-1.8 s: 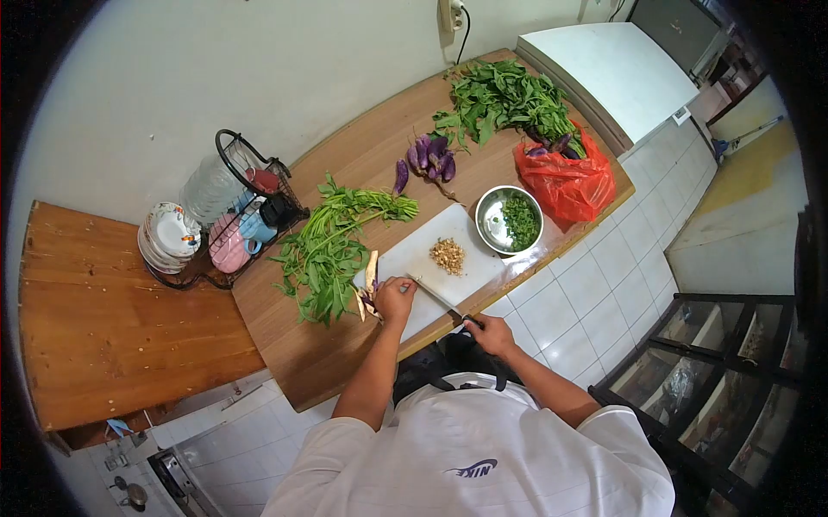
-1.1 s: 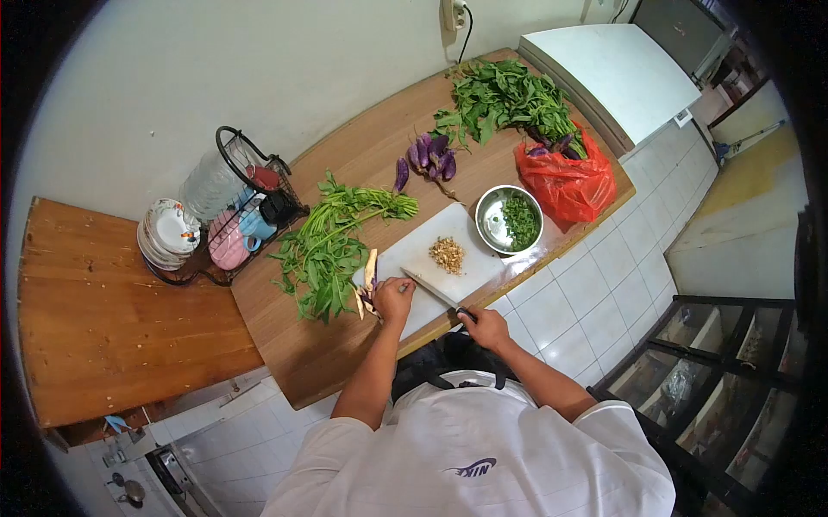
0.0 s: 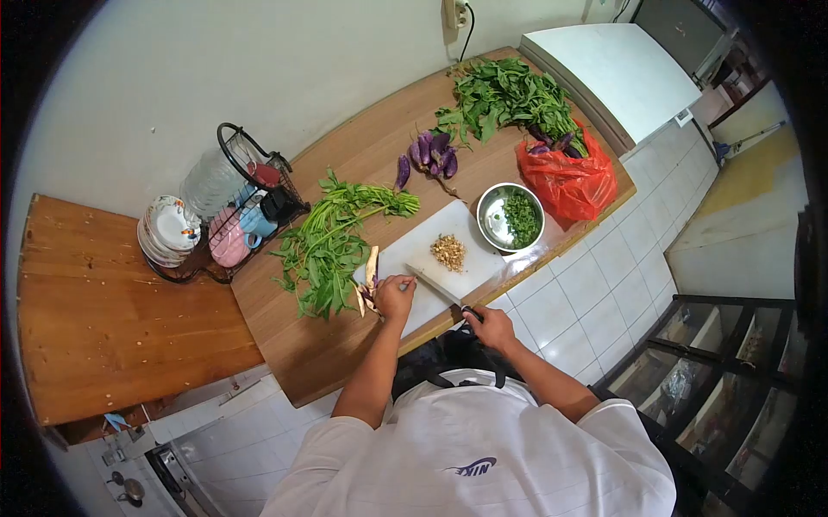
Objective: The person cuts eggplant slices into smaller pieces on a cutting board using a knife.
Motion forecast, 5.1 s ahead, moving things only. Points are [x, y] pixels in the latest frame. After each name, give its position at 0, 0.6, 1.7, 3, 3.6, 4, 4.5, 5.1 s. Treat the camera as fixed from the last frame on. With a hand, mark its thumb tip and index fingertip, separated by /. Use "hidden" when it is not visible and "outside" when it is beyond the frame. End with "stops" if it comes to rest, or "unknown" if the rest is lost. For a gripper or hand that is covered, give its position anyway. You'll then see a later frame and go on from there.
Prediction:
right hand: [465, 315]/[471, 311] [461, 317]/[466, 312] [459, 320]/[466, 317] [457, 317]/[465, 313] [469, 328]/[476, 329] [460, 318]/[468, 316] [465, 324]/[471, 321] [462, 326]/[469, 325]

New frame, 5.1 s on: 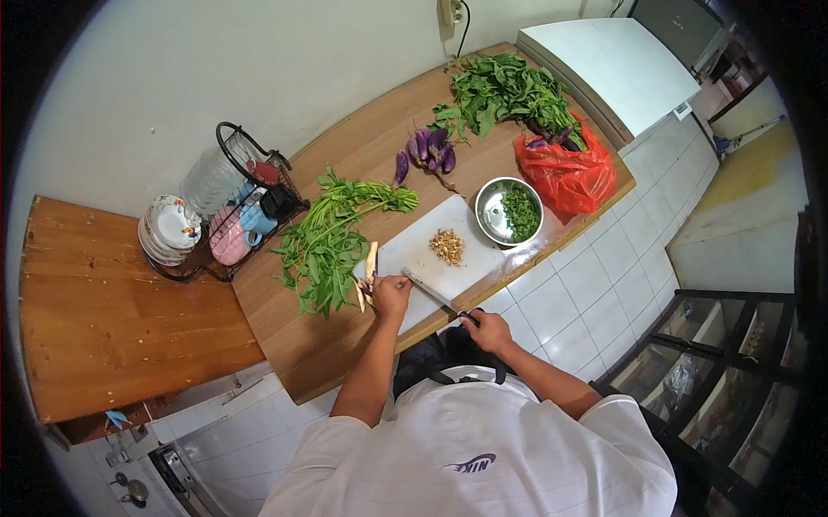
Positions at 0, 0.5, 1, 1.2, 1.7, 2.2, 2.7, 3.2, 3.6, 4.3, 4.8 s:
kitchen knife with black handle: [441, 299] [436, 296] [432, 292] [436, 298] [436, 298] [432, 296] [439, 307] [427, 298] [434, 308] [431, 312] [427, 298]
right hand: [462, 320]/[469, 320] [459, 317]/[465, 315] [453, 312]/[461, 311] [458, 319]/[465, 315] [457, 318]/[464, 316] [454, 318]/[461, 315] [458, 327]/[467, 327] [444, 320]/[455, 320] [452, 329]/[461, 328] [446, 335]/[456, 336] [441, 324]/[453, 324]

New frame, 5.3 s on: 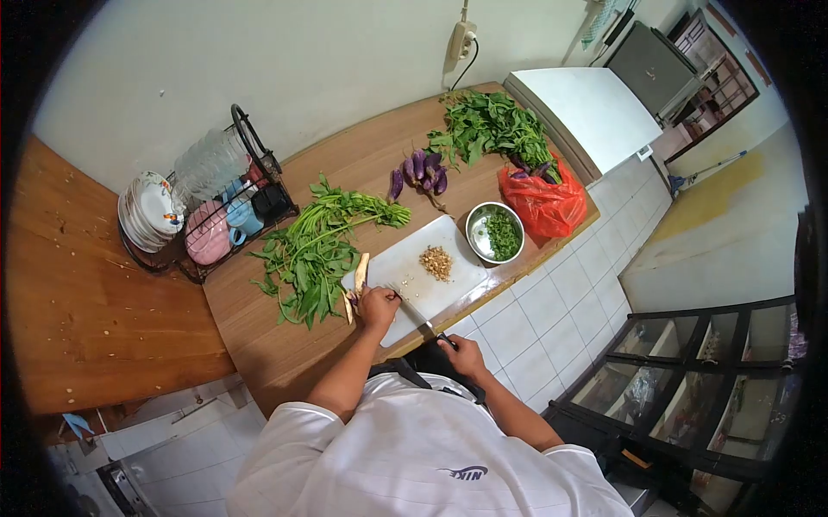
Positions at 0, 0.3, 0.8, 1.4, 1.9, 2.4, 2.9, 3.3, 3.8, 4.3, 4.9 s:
kitchen knife with black handle: [423, 321] [423, 320] [418, 304] [433, 300] [425, 298] [443, 296] [455, 296] [471, 308] [461, 307] [453, 309] [435, 303]
long eggplant slice: [361, 271] [361, 271] [361, 271] [361, 271] [361, 271] [361, 271] [361, 271] [361, 271] [361, 271] [363, 269] [393, 282]
left hand: [398, 298]/[394, 295] [399, 298]/[394, 296] [399, 297]/[394, 296] [398, 296]/[395, 296] [400, 297]/[396, 296] [401, 297]/[396, 296] [442, 279]/[412, 256] [457, 268]/[441, 243] [418, 246]/[413, 248] [370, 278]/[358, 263] [392, 282]/[387, 277]
right hand: [439, 341]/[446, 345] [437, 340]/[443, 344] [434, 329]/[441, 330] [449, 325]/[454, 327] [445, 321]/[449, 323] [459, 325]/[464, 323] [467, 329]/[477, 323] [478, 341]/[487, 337] [472, 341]/[482, 337] [462, 340]/[468, 340] [448, 336]/[453, 340]

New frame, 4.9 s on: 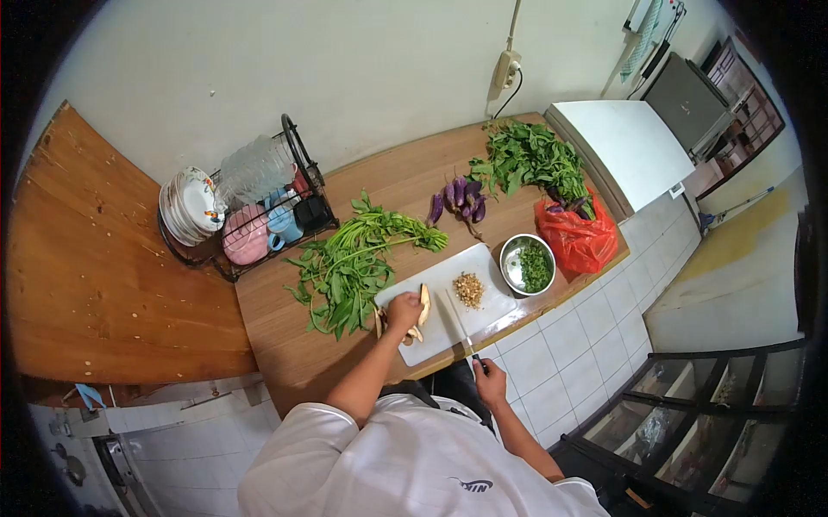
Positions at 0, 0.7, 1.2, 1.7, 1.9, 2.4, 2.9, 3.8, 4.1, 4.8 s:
kitchen knife with black handle: [463, 328] [440, 330] stops
right hand: [473, 361]/[477, 365] [451, 359]/[454, 362] [453, 359]/[458, 363] [452, 360]/[456, 363] [452, 361]/[456, 359] [452, 359]/[457, 363] [447, 360]/[453, 360] [452, 366]/[458, 368] [450, 349]/[456, 351] [452, 358]/[456, 363]

